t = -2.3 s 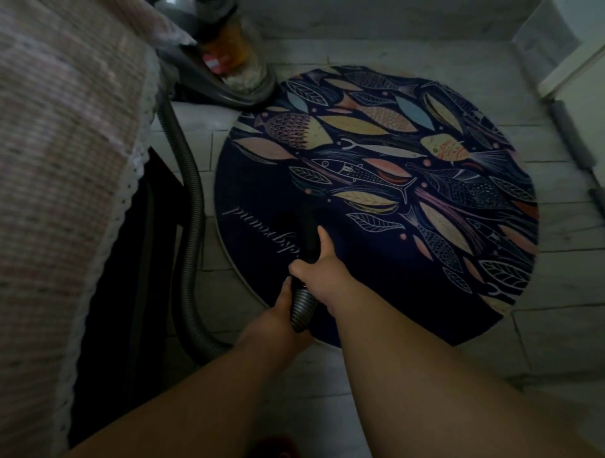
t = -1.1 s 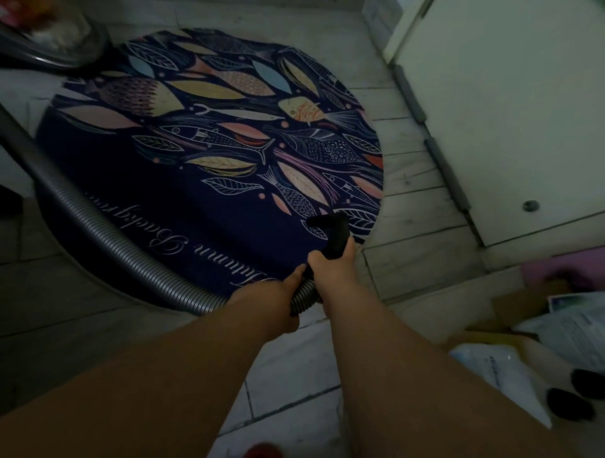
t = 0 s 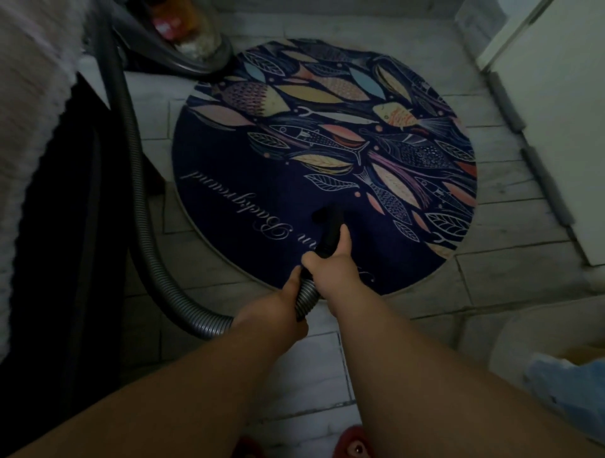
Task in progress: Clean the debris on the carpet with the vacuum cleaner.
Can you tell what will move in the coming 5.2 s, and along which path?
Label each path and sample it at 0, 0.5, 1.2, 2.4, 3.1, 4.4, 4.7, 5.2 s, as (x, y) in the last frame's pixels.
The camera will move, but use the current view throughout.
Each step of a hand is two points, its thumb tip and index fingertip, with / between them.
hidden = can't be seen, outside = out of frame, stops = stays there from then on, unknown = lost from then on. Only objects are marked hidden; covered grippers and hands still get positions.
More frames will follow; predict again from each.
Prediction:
black vacuum nozzle with grey hose: (329, 238) (272, 257) (386, 281) (403, 301) (472, 109) outside outside outside
left hand: (304, 312)/(298, 255) (265, 335)/(248, 274) (364, 358)/(369, 292) (351, 365)/(376, 298) (401, 227)/(402, 123) outside outside outside
right hand: (304, 256)/(344, 225) (253, 277)/(283, 235) (363, 299)/(391, 269) (373, 309)/(413, 292) (421, 128)/(474, 123) outside outside outside

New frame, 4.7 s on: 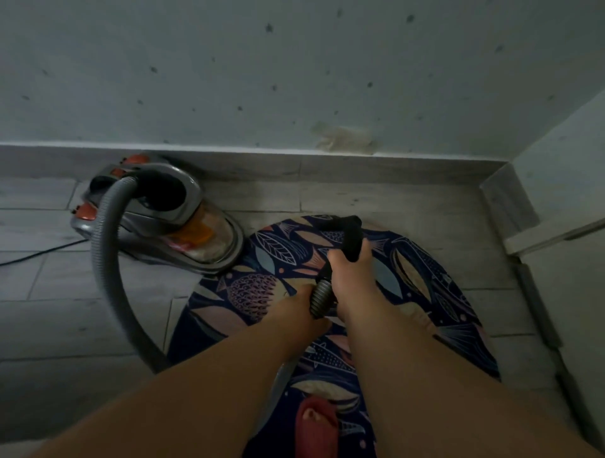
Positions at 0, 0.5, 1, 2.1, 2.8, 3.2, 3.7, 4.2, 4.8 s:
black vacuum nozzle with grey hose: (351, 242) (369, 223) (326, 220) (393, 234) (467, 279) (399, 221) (306, 173) (253, 157) (232, 164)
left hand: (329, 319)/(319, 286) (351, 273)/(342, 244) (315, 270)/(301, 243) (378, 283)/(370, 253) (437, 319)/(433, 286) (375, 272)/(371, 236) (298, 236)/(282, 199) (245, 222)/(231, 185) (242, 207)/(221, 188)
right hand: (333, 252)/(365, 237) (356, 229)/(381, 225) (314, 227)/(337, 218) (383, 240)/(401, 235) (454, 280)/(477, 285) (386, 226)/(402, 220) (294, 187)/(311, 174) (242, 172)/(262, 158) (225, 172)/(238, 160)

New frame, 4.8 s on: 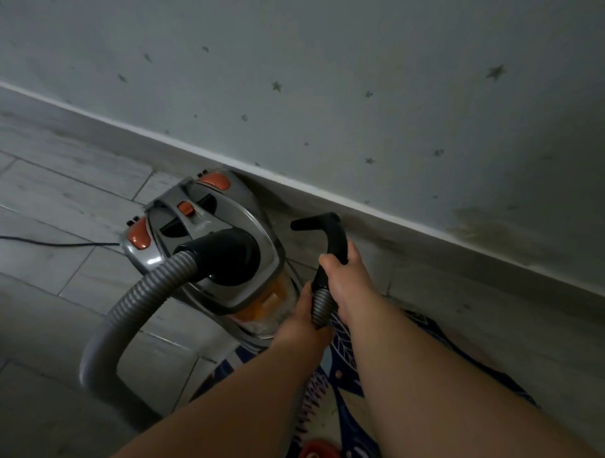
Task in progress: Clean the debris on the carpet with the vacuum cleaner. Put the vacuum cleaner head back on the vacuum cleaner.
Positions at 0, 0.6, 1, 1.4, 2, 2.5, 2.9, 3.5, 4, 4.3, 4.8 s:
black vacuum nozzle with grey hose: (336, 246) (313, 229) (354, 259) (363, 242) (74, 12) outside outside (28, 174) (78, 183) (83, 182) (78, 195)
left hand: (330, 324)/(309, 276) (316, 294)/(292, 261) (343, 334)/(324, 287) (339, 367)/(315, 282) (92, 315)/(119, 205) outside outside (7, 155)/(50, 186) (95, 178)/(96, 186) (100, 181)/(100, 187) (90, 189)/(101, 202)
right hand: (323, 254)/(344, 236) (303, 241)/(323, 224) (338, 270)/(361, 256) (334, 256)/(374, 235) (107, 46)/(176, 67) outside outside (159, 167)/(179, 141) (187, 182)/(201, 168) (191, 185)/(204, 176) (165, 182)/(189, 170)

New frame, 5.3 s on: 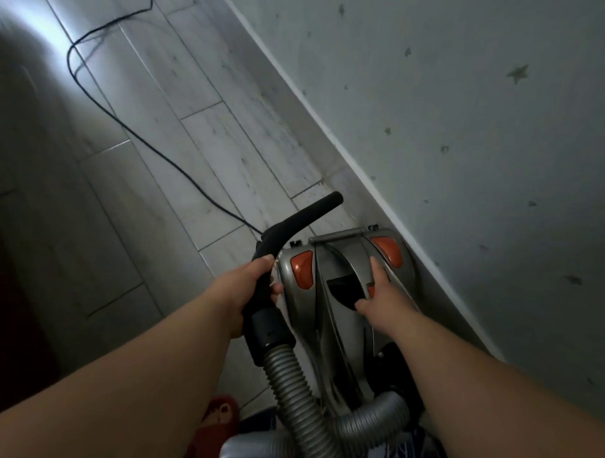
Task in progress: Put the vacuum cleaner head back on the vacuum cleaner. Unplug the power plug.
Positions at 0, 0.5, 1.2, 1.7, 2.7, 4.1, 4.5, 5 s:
black vacuum nozzle with grey hose: (266, 255) (220, 243) (232, 272) (243, 280) (259, 270) (295, 248) stops
grey and orange canister vacuum cleaner: (350, 316) (331, 251) (316, 250) stops
left hand: (276, 260)/(276, 274) (224, 244)/(229, 261) (235, 282)/(240, 294) (249, 298)/(249, 306) (265, 275)/(240, 267) unknown
right hand: (359, 301)/(373, 253) (323, 229)/(327, 187) (332, 224)/(345, 190) (330, 233)/(344, 198) (303, 255)/(310, 220) unknown

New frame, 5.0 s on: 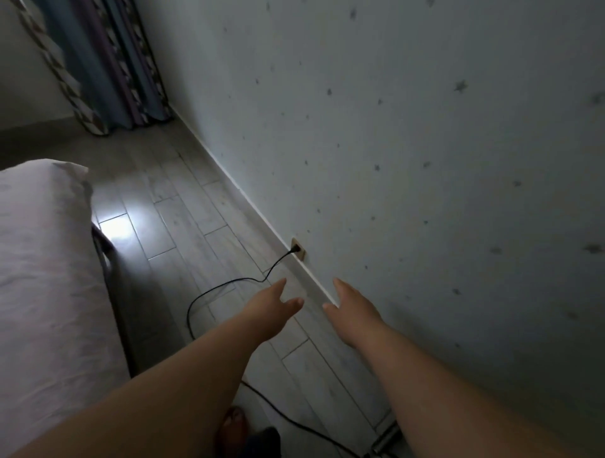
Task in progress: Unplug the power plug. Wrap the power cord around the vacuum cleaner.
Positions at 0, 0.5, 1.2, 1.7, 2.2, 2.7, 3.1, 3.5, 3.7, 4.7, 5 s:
black power plug with cord: (295, 248) (295, 248) (295, 248) (286, 251) (269, 227) (280, 233) (306, 252) (344, 287) (347, 300) (359, 389) (350, 419)
left hand: (304, 296)/(284, 275) (264, 239)/(257, 232) (283, 252)/(278, 249) (270, 263)/(271, 265) (262, 239)/(263, 237) (269, 246)/(273, 248) (296, 265)/(296, 270) (338, 302)/(337, 304) (342, 323)/(341, 323) (367, 421)/(367, 420) (355, 445)/(357, 446)
right hand: (325, 298)/(335, 273) (283, 235)/(296, 232) (292, 249)/(293, 258) (283, 255)/(277, 256) (265, 232)/(260, 234) (273, 237)/(272, 237) (299, 257)/(299, 254) (342, 300)/(339, 294) (355, 323)/(349, 315) (390, 443)/(390, 414) outside

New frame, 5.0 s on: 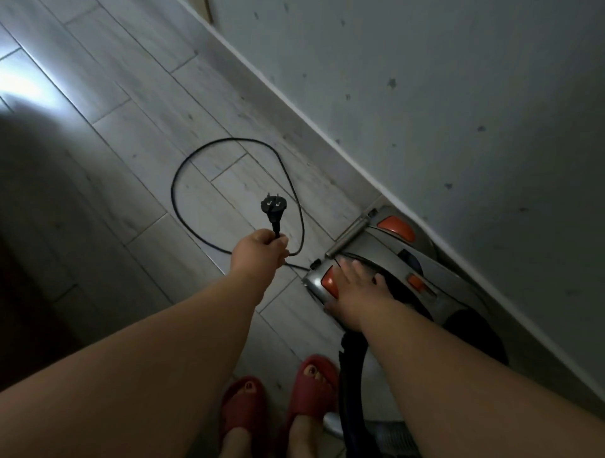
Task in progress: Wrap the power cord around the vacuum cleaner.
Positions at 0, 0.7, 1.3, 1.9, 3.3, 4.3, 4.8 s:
black power plug with cord: (274, 208) (273, 233) (276, 218) (256, 207) (211, 267) (211, 261) (209, 258)
left hand: (282, 239)/(286, 240) (280, 260)/(281, 259) (272, 241)/(275, 242) (268, 237)/(272, 238) (290, 278)/(286, 265) (291, 280)/(287, 272) (280, 286)/(278, 280)
right hand: (325, 300)/(336, 260) (328, 308)/(333, 276) (332, 312)/(332, 277) (330, 316)/(331, 277) (328, 308)/(328, 272) (309, 278)/(302, 252) (290, 278)/(291, 271)

